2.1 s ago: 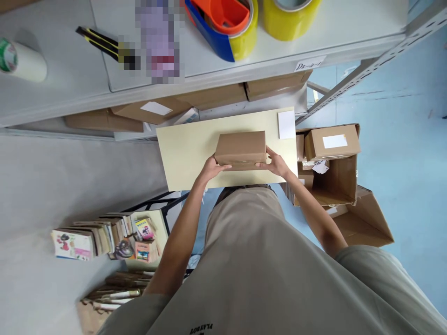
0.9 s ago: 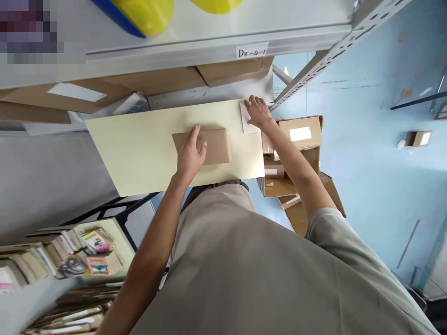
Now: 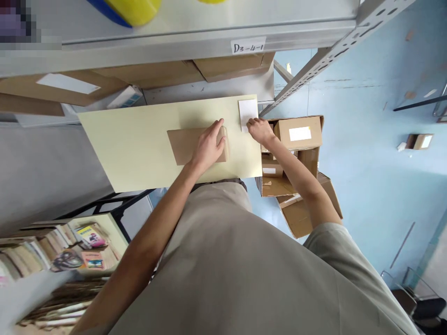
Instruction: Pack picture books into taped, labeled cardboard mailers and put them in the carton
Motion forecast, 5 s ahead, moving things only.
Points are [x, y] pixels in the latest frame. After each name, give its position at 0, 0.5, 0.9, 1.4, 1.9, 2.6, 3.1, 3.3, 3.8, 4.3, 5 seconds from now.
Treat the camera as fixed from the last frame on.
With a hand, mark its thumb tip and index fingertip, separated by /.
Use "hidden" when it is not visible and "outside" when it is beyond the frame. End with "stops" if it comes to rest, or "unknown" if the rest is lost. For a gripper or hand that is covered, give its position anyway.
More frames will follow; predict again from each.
white adhesive label: [248, 114] [246, 98] [247, 94] [246, 91] [278, 89] [185, 150] [105, 181] [84, 199] [71, 191] [26, 200] [92, 186]
label backing paper: hidden hidden hidden hidden hidden hidden hidden hidden [91, 180] outside hidden
left hand: [226, 136]/[225, 118] [246, 130]/[247, 115] [245, 126]/[245, 113] [253, 129]/[248, 110] [258, 126]/[251, 109] [174, 174]/[176, 173] [118, 186]/[125, 187] [94, 197]/[104, 195] [90, 186]/[85, 187] [15, 151]/outside [101, 194]/[105, 179]
right hand: [251, 128]/[246, 127] [247, 77]/[247, 85] [241, 70]/[246, 85] [244, 70]/[247, 83] [281, 82]/[274, 87] [203, 135]/[214, 136] [122, 175]/[137, 169] [94, 197]/[108, 192] [83, 192]/[85, 195] [29, 196]/[74, 194] [85, 176]/[121, 185]

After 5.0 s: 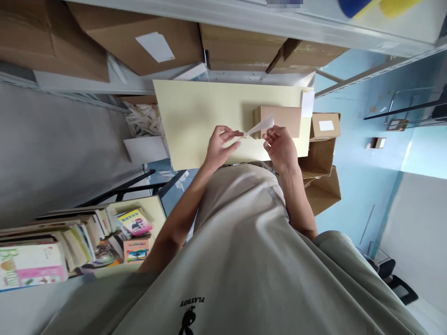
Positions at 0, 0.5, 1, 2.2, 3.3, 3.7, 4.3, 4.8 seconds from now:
white adhesive label: [260, 127] [276, 127] [288, 131] [273, 122] stops
left hand: [244, 141]/[230, 133] [269, 124]/[256, 130] [283, 127]/[271, 133] [262, 114]/[258, 117] [262, 115]/[259, 118] [262, 114]/[258, 117] [261, 114]/[258, 117] [258, 116]/[257, 117]
right hand: [270, 114]/[269, 131] [302, 119]/[298, 123] [300, 124]/[297, 132] [286, 122]/[285, 127] [287, 130]/[290, 128] [284, 117]/[287, 118] [278, 121]/[283, 122] [274, 125]/[279, 127]

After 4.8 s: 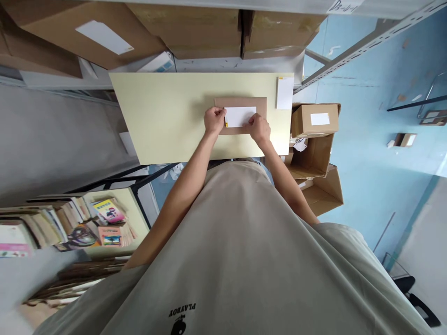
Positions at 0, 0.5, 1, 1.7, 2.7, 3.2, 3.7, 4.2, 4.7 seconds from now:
small taped cardboard mailer: [240, 115] [240, 115] [240, 115] [240, 115] [237, 115] [232, 125] [242, 143] [271, 161] [305, 162]
white adhesive label: [240, 116] [239, 117] [240, 116] [240, 114] [237, 102] [241, 118] [245, 131] [277, 150] hidden
left hand: [225, 110]/[223, 112] [224, 110]/[223, 112] [224, 110]/[223, 112] [227, 117]/[219, 108] [215, 129]/[215, 127] [210, 122]/[204, 122] [219, 146]/[219, 139] [254, 156]/[250, 147] [295, 150]/[298, 142]
right hand: [242, 121]/[248, 123] [236, 121]/[239, 119] [230, 116]/[235, 115] [225, 102]/[234, 115] [259, 121]/[259, 125] [255, 120]/[257, 126] [262, 150]/[263, 147] [288, 173]/[285, 166] [310, 175]/[306, 171]

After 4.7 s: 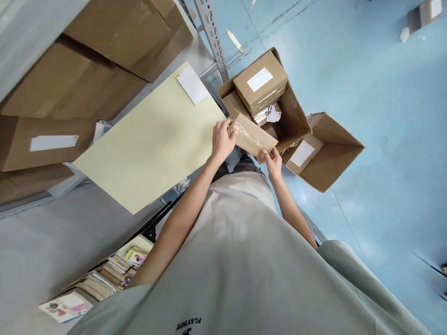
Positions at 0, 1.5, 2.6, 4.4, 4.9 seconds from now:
small taped cardboard mailer: [253, 137] [228, 87] hidden hidden hidden
small yellow and pink picture book: [136, 255] [136, 255] [136, 255] [131, 271] [110, 258]
left hand: [235, 132]/[233, 122] [228, 91]/[221, 81] [147, 294]/[145, 295] unknown

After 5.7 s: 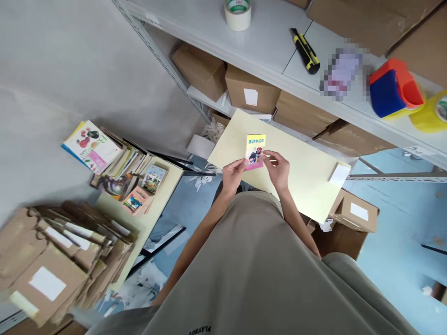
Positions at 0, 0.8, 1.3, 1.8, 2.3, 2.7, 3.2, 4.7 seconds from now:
small yellow and pink picture book: [255, 152] [254, 148] [224, 148] [179, 177] [189, 158] [241, 146] [268, 145] [255, 156]
left hand: [249, 160]/[250, 159] [249, 157]/[247, 155] [232, 163]/[232, 157] [173, 191]/[185, 187] [200, 172]/[204, 166] [228, 154]/[231, 154] [261, 150]/[256, 150] [243, 158]/[242, 157]
right hand: [259, 154]/[261, 153] [266, 150]/[263, 145] [231, 153]/[229, 152] [183, 171]/[188, 169] [193, 169]/[195, 159] [247, 146]/[246, 149] [276, 146]/[273, 144] [268, 156]/[267, 156]

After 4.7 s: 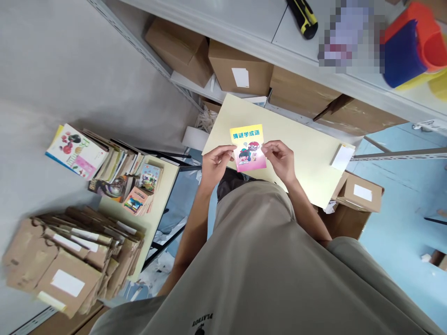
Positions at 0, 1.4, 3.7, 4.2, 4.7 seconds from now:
small yellow and pink picture book: [248, 148] [232, 129] hidden hidden hidden
white foam wrapping sheet: hidden hidden [230, 146] [220, 142] [202, 132]
left hand: [235, 152]/[234, 150] [225, 137]/[226, 130] unknown
right hand: [262, 147]/[262, 147] [232, 130]/[237, 131] [229, 137]/[230, 134] unknown

